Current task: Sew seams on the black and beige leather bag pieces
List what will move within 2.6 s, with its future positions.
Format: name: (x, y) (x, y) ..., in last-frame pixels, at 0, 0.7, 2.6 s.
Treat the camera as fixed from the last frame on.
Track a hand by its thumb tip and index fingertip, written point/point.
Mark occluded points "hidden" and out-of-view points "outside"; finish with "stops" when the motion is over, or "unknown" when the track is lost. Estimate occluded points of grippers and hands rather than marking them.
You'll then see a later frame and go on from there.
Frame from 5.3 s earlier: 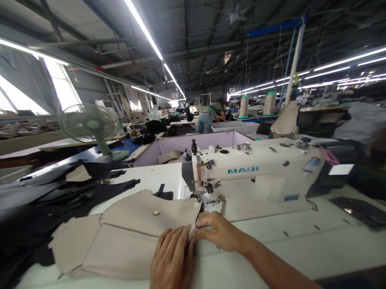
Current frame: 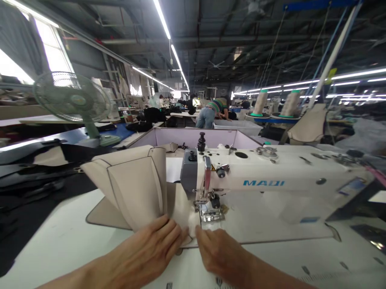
beige leather bag piece with dark edging: (139, 193) (152, 190) (153, 178)
left hand: (166, 250)/(184, 237) (185, 245)/(189, 238) (186, 218)/(186, 217)
right hand: (204, 247)/(196, 239) (195, 239)/(195, 227) (198, 230)/(194, 222)

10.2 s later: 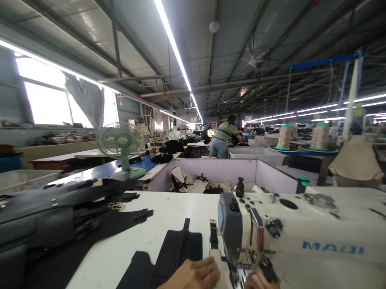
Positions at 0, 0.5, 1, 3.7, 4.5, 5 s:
beige leather bag piece with metal clasp: (214, 271) (216, 288) outside outside outside outside
left hand: (218, 288)/(224, 275) (220, 287)/(223, 276) outside outside/(243, 286) unknown

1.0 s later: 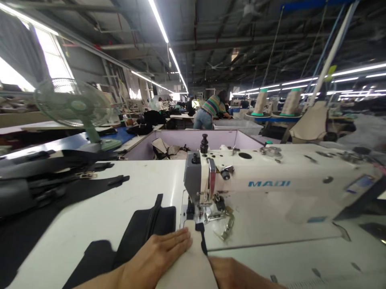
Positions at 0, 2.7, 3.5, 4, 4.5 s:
beige leather bag piece with metal clasp: (188, 265) (189, 251) outside (69, 271) (55, 274)
left hand: (180, 265)/(197, 244) (190, 232)/(202, 220) unknown

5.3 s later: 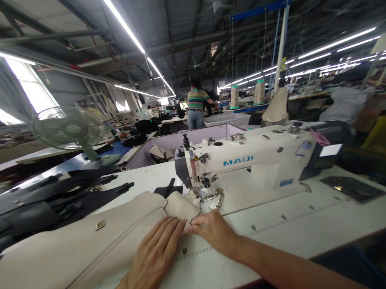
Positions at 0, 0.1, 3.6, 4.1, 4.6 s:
beige leather bag piece with metal clasp: (112, 241) (112, 241) (133, 217) (126, 221) (118, 224)
right hand: (185, 230)/(201, 238) (185, 233)/(198, 240) (203, 209)/(197, 205) unknown

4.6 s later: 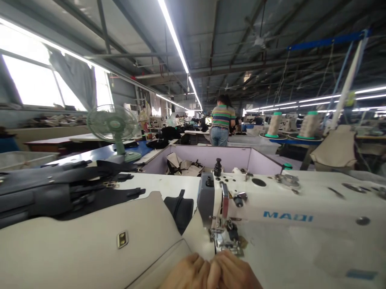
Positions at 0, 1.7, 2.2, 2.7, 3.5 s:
beige leather bag piece with metal clasp: (118, 249) (144, 219) (147, 212) (151, 208) (149, 210)
left hand: (211, 272)/(211, 282) (202, 276)/(212, 267) (204, 268)/(209, 259) (202, 258)/(208, 253) (200, 251)/(207, 247)
right hand: (218, 271)/(218, 283) (217, 266)/(213, 258) (218, 265)/(212, 256) (218, 260)/(212, 247) (217, 259)/(212, 255)

